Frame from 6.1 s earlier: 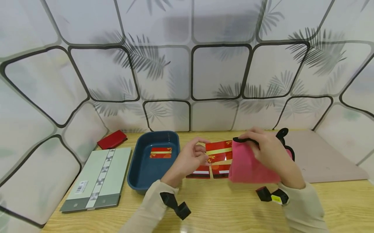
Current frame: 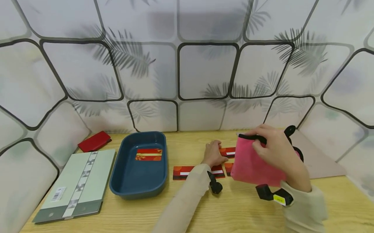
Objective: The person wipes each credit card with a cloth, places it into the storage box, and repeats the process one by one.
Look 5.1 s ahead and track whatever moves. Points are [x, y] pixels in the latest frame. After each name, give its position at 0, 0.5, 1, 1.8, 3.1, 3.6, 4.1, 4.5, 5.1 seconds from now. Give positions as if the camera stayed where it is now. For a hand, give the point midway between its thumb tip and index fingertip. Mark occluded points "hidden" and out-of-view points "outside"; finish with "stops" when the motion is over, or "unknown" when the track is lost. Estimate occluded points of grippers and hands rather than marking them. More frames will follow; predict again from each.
pink cloth with black trim: [260, 161] [258, 161] [258, 162] [246, 165] [232, 169] [237, 166] [239, 163] [243, 164] [224, 172]
red credit card with gold stripe: [228, 153] [227, 150] [226, 133] [219, 146] [200, 156] [201, 156] [203, 154] [204, 153] [193, 162]
left hand: [224, 150] [225, 153] [221, 135] [216, 141] [203, 152] [202, 151] [200, 150] [200, 150] [204, 155]
right hand: [250, 137] [250, 139] [249, 138] [236, 142] [222, 147] [230, 143] [234, 140] [234, 141] [214, 151]

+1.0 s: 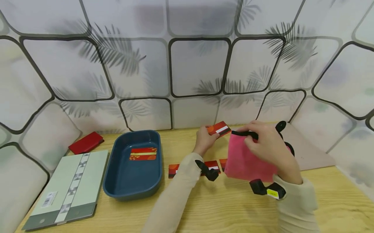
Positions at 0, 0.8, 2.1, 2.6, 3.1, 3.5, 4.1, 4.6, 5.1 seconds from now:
pink cloth with black trim: [252, 157] [241, 160] [227, 165] [232, 161] [234, 159] [237, 160] [219, 168] [227, 164] [242, 159]
red credit card with gold stripe: [220, 129] [211, 144] [191, 157] [192, 157] [194, 155] [195, 154] [184, 164] [189, 162] [198, 162]
left hand: [215, 131] [211, 137] [198, 149] [196, 148] [195, 147] [194, 147] [199, 153] [196, 152] [195, 152]
right hand: [243, 134] [231, 138] [217, 143] [224, 139] [228, 136] [228, 137] [209, 147] [217, 141] [229, 136]

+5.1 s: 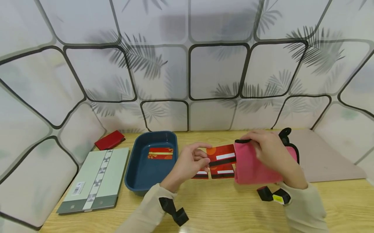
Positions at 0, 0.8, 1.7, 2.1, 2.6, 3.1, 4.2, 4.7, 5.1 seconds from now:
pink cloth with black trim: [259, 163] [247, 171] [232, 169] [242, 167] [259, 160] [254, 166] [234, 168] [253, 162] [262, 159]
red credit card with gold stripe: [221, 155] [217, 156] [210, 157] [215, 156] [219, 149] [216, 145] [211, 156] [219, 152] [218, 151]
left hand: [211, 154] [211, 155] [212, 155] [211, 155] [209, 150] [206, 146] [212, 153] [208, 151] [206, 149]
right hand: [245, 139] [234, 147] [222, 150] [232, 145] [246, 138] [241, 140] [226, 148] [244, 139] [251, 137]

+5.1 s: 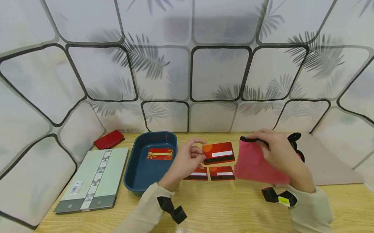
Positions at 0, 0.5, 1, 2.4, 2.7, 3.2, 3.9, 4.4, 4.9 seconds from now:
pink cloth with black trim: [262, 162] [260, 163] [258, 163] [238, 171] [235, 172] [241, 170] [258, 162] [259, 167] [236, 172]
red credit card with gold stripe: [219, 153] [216, 152] [216, 165] [212, 159] [212, 157] [214, 159] [220, 153] [220, 154] [212, 157]
left hand: [207, 150] [207, 154] [208, 156] [211, 158] stops
right hand: [252, 139] [249, 141] [250, 141] [226, 152] [222, 154] [229, 149] [246, 140] [248, 142] [226, 151]

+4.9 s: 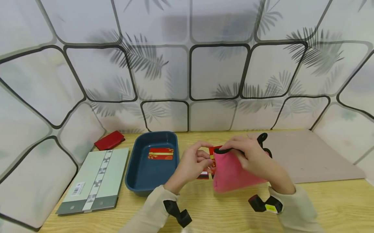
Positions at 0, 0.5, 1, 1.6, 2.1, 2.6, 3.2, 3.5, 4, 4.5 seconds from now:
pink cloth with black trim: [237, 170] [234, 170] [242, 167] [254, 160] [268, 161] [255, 169] [238, 174] [237, 174] [243, 170] [254, 165]
red credit card with gold stripe: [213, 156] [212, 156] [216, 156] [219, 150] [218, 150] [219, 155] [218, 156] [217, 156] [216, 157] [220, 155]
left hand: [213, 154] [213, 155] [213, 154] [209, 150] [207, 149] [212, 153] [215, 157] [215, 157] [214, 155] [211, 153]
right hand: [227, 149] [225, 150] [233, 145] [244, 138] [257, 136] [245, 145] [226, 152] [226, 151] [232, 147] [243, 142]

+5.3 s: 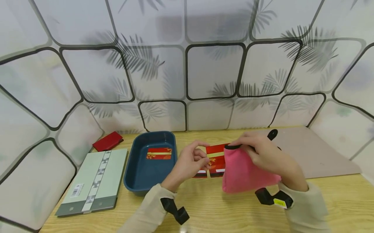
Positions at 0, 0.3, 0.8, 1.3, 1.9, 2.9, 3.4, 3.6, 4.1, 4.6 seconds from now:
pink cloth with black trim: [249, 169] [238, 169] [235, 170] [247, 162] [254, 156] [254, 158] [255, 158] [254, 158] [254, 160] [250, 161]
red credit card with gold stripe: [217, 155] [212, 157] [210, 156] [216, 153] [188, 138] [159, 151] stops
left hand: [210, 153] [212, 154] [212, 154] [208, 151] [178, 137] [150, 141] [174, 145] [189, 149] [204, 165] [202, 172]
right hand: [234, 147] [226, 150] [223, 150] [239, 140] [245, 136] [242, 136] [243, 136] [243, 136] [242, 137] [239, 139]

